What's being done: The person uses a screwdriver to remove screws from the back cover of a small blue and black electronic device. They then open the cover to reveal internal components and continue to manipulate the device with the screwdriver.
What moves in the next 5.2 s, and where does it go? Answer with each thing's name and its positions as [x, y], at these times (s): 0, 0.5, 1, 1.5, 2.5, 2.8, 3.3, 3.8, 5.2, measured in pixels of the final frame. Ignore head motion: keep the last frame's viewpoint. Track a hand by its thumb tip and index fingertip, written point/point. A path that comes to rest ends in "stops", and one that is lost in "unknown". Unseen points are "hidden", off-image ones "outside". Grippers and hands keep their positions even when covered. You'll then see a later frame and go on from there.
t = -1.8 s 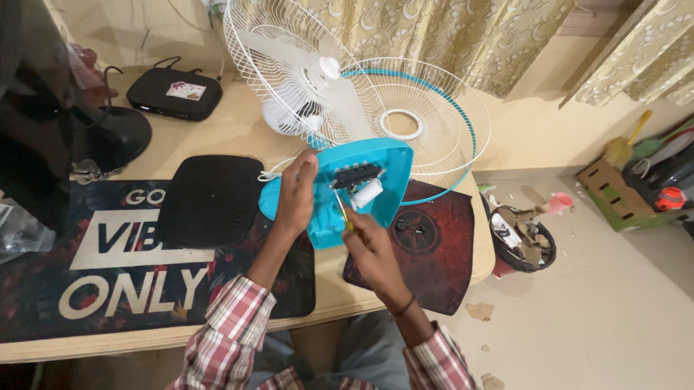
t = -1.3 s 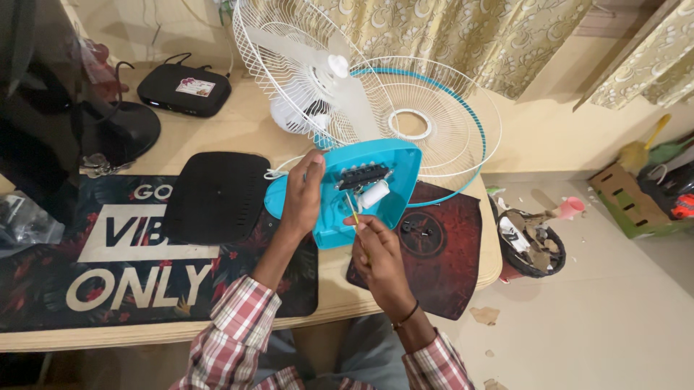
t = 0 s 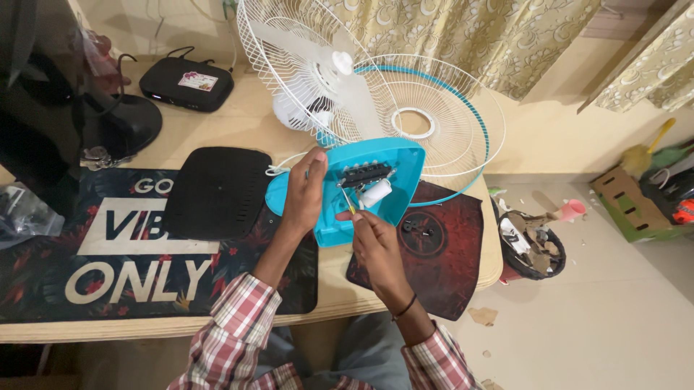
right hand: [356, 215]/[337, 219] [353, 213]/[340, 212] [357, 221]/[362, 194] [357, 216]/[360, 193] [355, 210]/[344, 219] [352, 209]/[342, 218] [359, 213]/[359, 188] [358, 214]/[336, 209] [357, 209]/[357, 192]

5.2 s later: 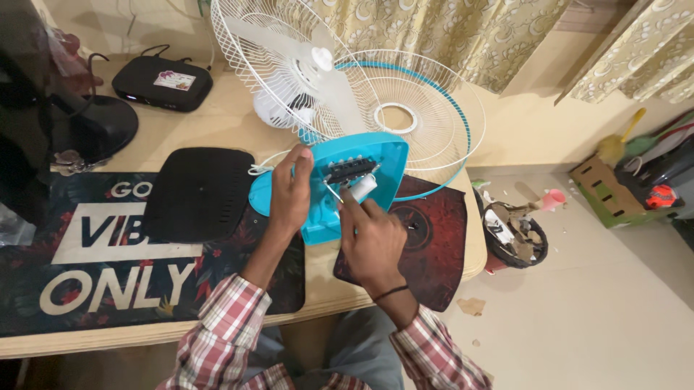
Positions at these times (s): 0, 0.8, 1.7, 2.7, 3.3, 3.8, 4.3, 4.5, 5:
yellow-handled screwdriver: [342, 204] [341, 216] [341, 200] [338, 223] [339, 221] [336, 220] [338, 210] [341, 203] [343, 201]
right hand: [342, 207]/[342, 190] [341, 208]/[328, 219] [349, 213]/[344, 188] [340, 209]/[321, 222] [339, 207]/[321, 219] [337, 208]/[320, 221] [337, 207]/[325, 218] [339, 203]/[335, 209] [343, 206]/[346, 194]

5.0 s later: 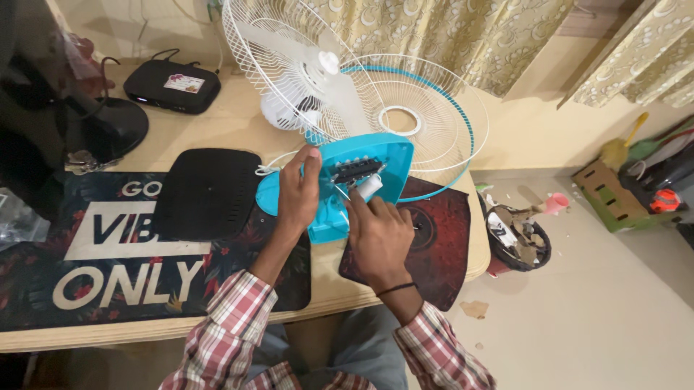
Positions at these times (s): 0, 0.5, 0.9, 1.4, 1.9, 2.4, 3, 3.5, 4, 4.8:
yellow-handled screwdriver: [348, 199] [345, 221] [344, 221] [343, 206] [344, 196] [346, 223] [339, 221] [345, 202] [349, 201] [351, 198]
right hand: [348, 205]/[351, 192] [343, 206]/[325, 216] [343, 206]/[324, 217] [342, 205]/[329, 211] [358, 209]/[350, 186] [347, 205]/[328, 218] [343, 205]/[325, 219] [339, 202]/[344, 217] [344, 202]/[351, 200] [335, 179]/[329, 201]

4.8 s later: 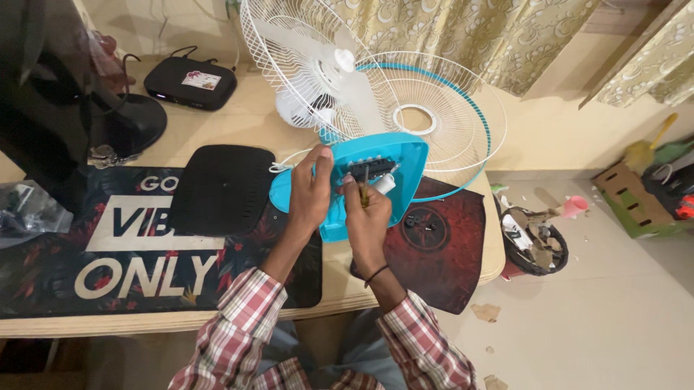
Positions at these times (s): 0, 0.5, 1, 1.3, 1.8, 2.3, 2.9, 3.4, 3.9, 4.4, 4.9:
yellow-handled screwdriver: [364, 196] [359, 193] [362, 201] [364, 227] [362, 225] [361, 223] [359, 222] [357, 220] [354, 210] [356, 199] [355, 192]
left hand: [326, 150]/[329, 170] [326, 151]/[330, 168] [324, 151]/[328, 169] [324, 149]/[327, 169] [324, 149]/[340, 153] [323, 154]/[346, 149] [321, 151]/[343, 148] [321, 153]/[342, 148] [323, 152]/[344, 147] [333, 148]/[342, 156] [330, 151]/[343, 158]
right hand: [348, 177]/[341, 199] [344, 176]/[351, 194] [344, 186]/[353, 191] [368, 212]/[354, 218] [362, 205]/[337, 211] [359, 206]/[342, 217] [357, 208]/[344, 221] [356, 206]/[342, 219] [354, 207]/[342, 217] [359, 197]/[352, 208] [363, 212]/[366, 190]

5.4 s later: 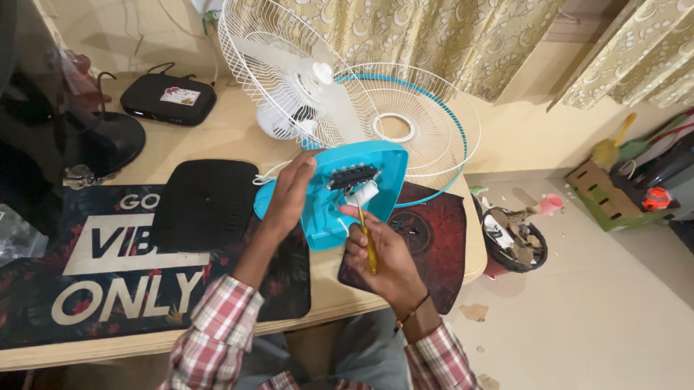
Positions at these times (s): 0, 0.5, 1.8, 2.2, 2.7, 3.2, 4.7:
yellow-handled screwdriver: [365, 233] [348, 227] [340, 215] [347, 216] [364, 234] [348, 231] [346, 224]
left hand: [313, 161]/[328, 155] [354, 138]/[366, 130] [346, 147]/[363, 145] [346, 147]/[362, 145] [342, 147]/[358, 146] stops
right hand: [368, 219]/[346, 210] [349, 216]/[329, 207] [343, 211]/[332, 225] [338, 219]/[346, 218] [372, 256]/[364, 231] [353, 253]/[346, 233] [359, 250]/[347, 228]

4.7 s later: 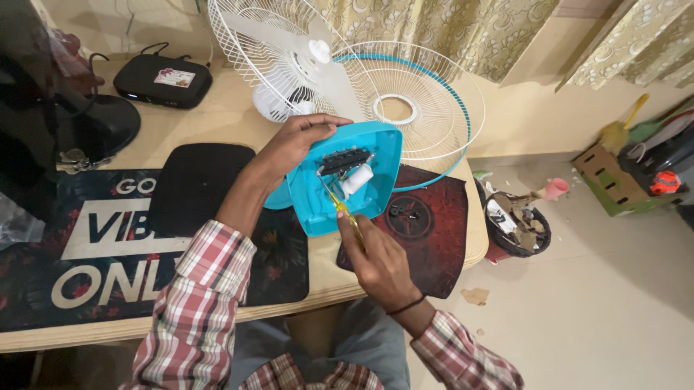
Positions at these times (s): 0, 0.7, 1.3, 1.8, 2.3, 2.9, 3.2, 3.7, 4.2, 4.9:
right hand: [356, 235]/[343, 213] [368, 224]/[353, 213] [368, 222]/[350, 215] [367, 220]/[350, 216] [370, 216]/[353, 219] [341, 230]/[344, 209] [355, 230]/[348, 211] [366, 224]/[352, 219] [363, 220]/[351, 213] [355, 231]/[345, 207]

